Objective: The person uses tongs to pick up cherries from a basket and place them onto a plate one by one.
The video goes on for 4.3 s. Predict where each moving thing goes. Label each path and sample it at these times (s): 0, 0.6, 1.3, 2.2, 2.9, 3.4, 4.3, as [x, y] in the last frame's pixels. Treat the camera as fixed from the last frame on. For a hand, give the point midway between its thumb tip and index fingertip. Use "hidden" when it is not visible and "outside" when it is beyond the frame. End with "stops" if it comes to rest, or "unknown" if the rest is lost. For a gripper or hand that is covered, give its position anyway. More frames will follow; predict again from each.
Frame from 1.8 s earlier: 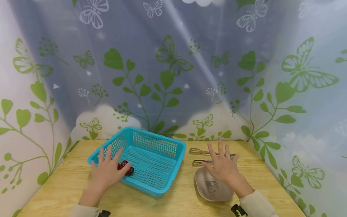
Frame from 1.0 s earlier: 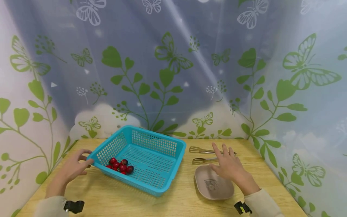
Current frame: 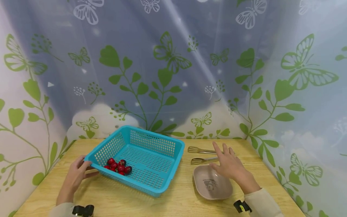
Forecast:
metal tongs: [210, 156] [210, 156] [210, 156] [210, 155] [209, 154] [206, 147] [201, 134]
right hand: [210, 150] [211, 148] [212, 149] [211, 151] [211, 155] [208, 146] [202, 134]

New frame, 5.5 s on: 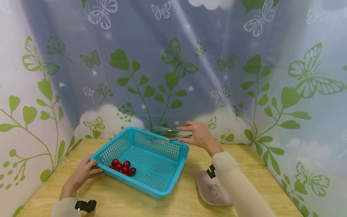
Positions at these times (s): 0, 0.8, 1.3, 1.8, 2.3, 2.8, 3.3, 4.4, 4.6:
metal tongs: [173, 134] [161, 140] [155, 141] [150, 147] [146, 155] [144, 158] [141, 160] [143, 151] [145, 149]
red cherry: [133, 171] [133, 171] [133, 171] [133, 171] [133, 171] [132, 170] [131, 170] [128, 158] [129, 155]
right hand: [178, 134] [166, 138] [161, 140] [156, 144] [153, 151] [152, 153] [149, 154] [151, 146] [153, 145]

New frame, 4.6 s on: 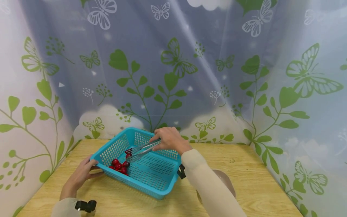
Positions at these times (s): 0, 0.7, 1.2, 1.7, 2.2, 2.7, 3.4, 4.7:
metal tongs: [145, 149] [152, 145] [158, 145] [170, 145] [181, 147] [189, 151] [207, 156] [225, 166]
red cherry: [128, 155] [133, 150] [138, 148] [150, 147] [160, 148] [168, 151] [183, 155] [204, 165]
right hand: [153, 145] [160, 143] [165, 142] [177, 144] [186, 146] [194, 150] [211, 155] [230, 164]

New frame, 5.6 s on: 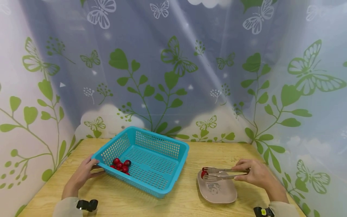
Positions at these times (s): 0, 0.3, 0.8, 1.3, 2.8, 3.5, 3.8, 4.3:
metal tongs: [226, 173] [225, 174] [225, 175] [221, 174] [220, 163] [205, 153] [199, 152] [188, 149]
right hand: [229, 170] [229, 171] [228, 171] [224, 171] [223, 161] [210, 152] [203, 151] [193, 147]

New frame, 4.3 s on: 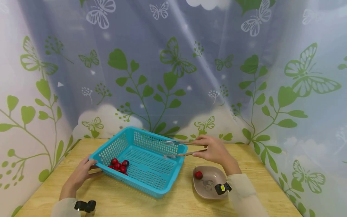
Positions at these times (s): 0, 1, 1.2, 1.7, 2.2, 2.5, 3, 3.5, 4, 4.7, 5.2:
metal tongs: [186, 149] [159, 140] [156, 139] [145, 138] [141, 145] [138, 147] [137, 153] [136, 156] [135, 155] [136, 152] [140, 147]
red cherry: [125, 163] [125, 163] [125, 163] [125, 163] [125, 163] [125, 163] [125, 163] [125, 163] [124, 162] [123, 156] [127, 151]
right hand: [191, 147] [167, 138] [164, 137] [153, 136] [149, 142] [146, 144] [146, 149] [145, 152] [144, 151] [145, 147] [149, 143]

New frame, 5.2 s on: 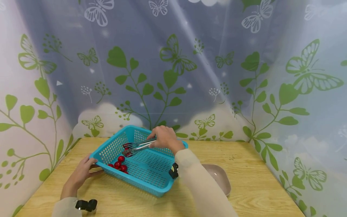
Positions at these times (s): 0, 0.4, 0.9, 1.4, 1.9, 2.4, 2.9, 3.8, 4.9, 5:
metal tongs: [140, 146] [147, 142] [162, 138] [176, 140] [193, 144] [211, 154] [220, 159] [226, 165] [224, 170] [224, 170]
red cherry: [127, 150] [132, 146] [146, 142] [158, 142] [173, 145] [189, 154] [199, 158] [206, 165] [205, 170] [205, 171]
right hand: [149, 142] [156, 138] [169, 137] [183, 138] [199, 143] [215, 153] [224, 157] [230, 163] [227, 167] [227, 167]

